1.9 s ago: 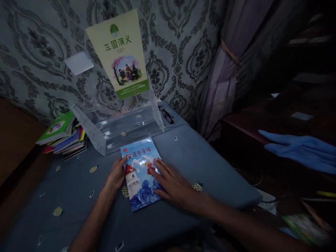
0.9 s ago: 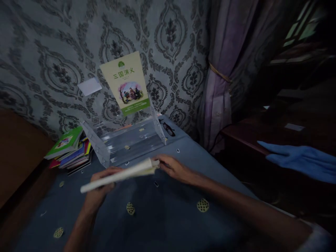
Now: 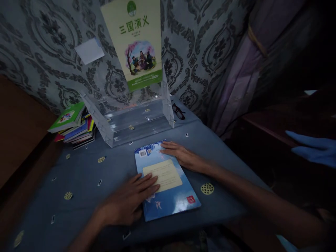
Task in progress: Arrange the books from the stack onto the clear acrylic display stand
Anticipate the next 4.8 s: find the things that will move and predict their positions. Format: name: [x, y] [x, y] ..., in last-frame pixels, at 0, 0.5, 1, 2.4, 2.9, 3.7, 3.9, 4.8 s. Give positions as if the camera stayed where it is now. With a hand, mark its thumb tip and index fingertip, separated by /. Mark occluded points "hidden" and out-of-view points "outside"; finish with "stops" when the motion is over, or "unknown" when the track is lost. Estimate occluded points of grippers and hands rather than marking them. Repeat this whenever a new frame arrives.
left hand: [140, 207]/[161, 186] [141, 166]/[142, 153] [160, 156]/[162, 144] [163, 152]/[169, 145] [163, 154]/[173, 150] [183, 192]/[189, 181] [188, 206]/[195, 192] [187, 211]/[200, 205]
right hand: [170, 159]/[160, 151] [163, 158]/[157, 151] [164, 156]/[157, 149] [175, 146]/[166, 136] [174, 146]/[163, 141] [181, 162]/[168, 159] [188, 174]/[174, 170] [193, 193]/[179, 185]

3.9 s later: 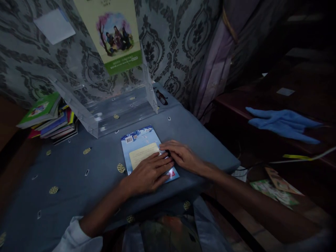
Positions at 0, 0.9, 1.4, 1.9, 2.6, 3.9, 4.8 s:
left hand: [169, 176]/[175, 165] [169, 180]/[179, 174] [164, 188]/[176, 180] [147, 192]/[157, 183] [125, 149]/[129, 141] [124, 149]/[129, 139] [125, 146]/[129, 139]
right hand: [170, 151]/[157, 149] [173, 165]/[162, 160] [176, 177]/[166, 168] [176, 177]/[165, 171] [159, 171]/[150, 165] [149, 132]/[144, 130] [152, 126]/[147, 126]

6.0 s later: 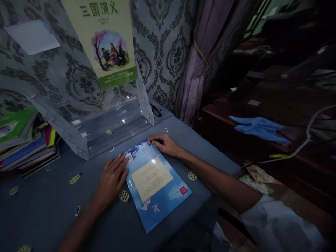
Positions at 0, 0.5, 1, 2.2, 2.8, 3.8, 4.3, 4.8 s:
left hand: [127, 171]/[130, 158] [142, 158]/[145, 148] [148, 152]/[151, 143] [172, 182]/[173, 170] [189, 212]/[187, 193] [170, 233]/[169, 207] [151, 244]/[155, 222] [147, 226]/[150, 223]
right hand: [153, 142]/[146, 142] [153, 139]/[145, 135] [153, 139]/[146, 132] [181, 176]/[170, 172] [196, 214]/[184, 200] [186, 193]/[175, 188] [147, 224]/[130, 220] [130, 163]/[121, 162]

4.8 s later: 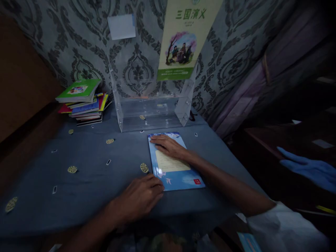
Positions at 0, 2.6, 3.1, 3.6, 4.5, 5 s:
blue fairy tale book: [173, 160] [170, 156] [199, 113] outside [184, 22] [177, 43]
left hand: [162, 193]/[164, 194] [153, 148]/[154, 143] [164, 114]/[165, 112] [179, 1]/[168, 12] [169, 38]/[164, 39] [165, 41]/[164, 39]

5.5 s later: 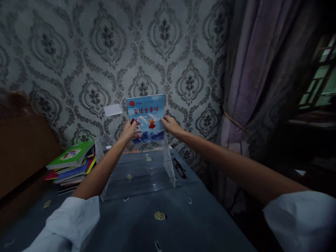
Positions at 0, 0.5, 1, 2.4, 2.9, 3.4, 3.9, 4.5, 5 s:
bright green book: [72, 155] [72, 155] [72, 155] [72, 155] [70, 154] [70, 154] [70, 154] [70, 157] [62, 175]
left hand: [136, 121]/[137, 119] [137, 122]/[136, 121] [137, 122]/[137, 122] [76, 165]/[73, 155] [78, 163]/[76, 157] [77, 161]/[76, 159] [70, 160]/[73, 157] [70, 165]/[76, 158] [61, 193]/[70, 179]
right hand: [160, 119]/[158, 122] [161, 119]/[161, 124] [161, 119]/[160, 124] [161, 206]/[155, 199] [157, 221]/[152, 215] [156, 220]/[152, 215] [156, 221]/[152, 216] [156, 221]/[152, 217] [154, 225]/[151, 224]

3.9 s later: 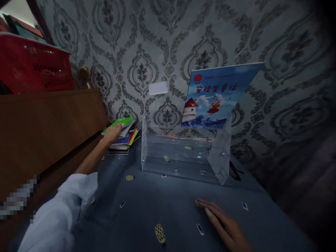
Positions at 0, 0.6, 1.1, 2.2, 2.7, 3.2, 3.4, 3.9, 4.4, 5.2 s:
bright green book: [119, 126] [119, 128] [115, 141] [122, 178] [121, 196] [128, 207] [129, 212] [154, 233] [194, 243] [194, 245]
left hand: [119, 131]/[120, 128] [119, 135]/[122, 131] [114, 155]/[120, 146] [124, 162]/[124, 156] [122, 173]/[121, 165] [125, 186]/[122, 173] [126, 190]/[123, 177] [149, 201]/[146, 184] [180, 203]/[178, 188] [164, 192]/[170, 191]
right hand: [206, 211]/[195, 203] [206, 211]/[195, 204] [205, 213]/[195, 209] unknown

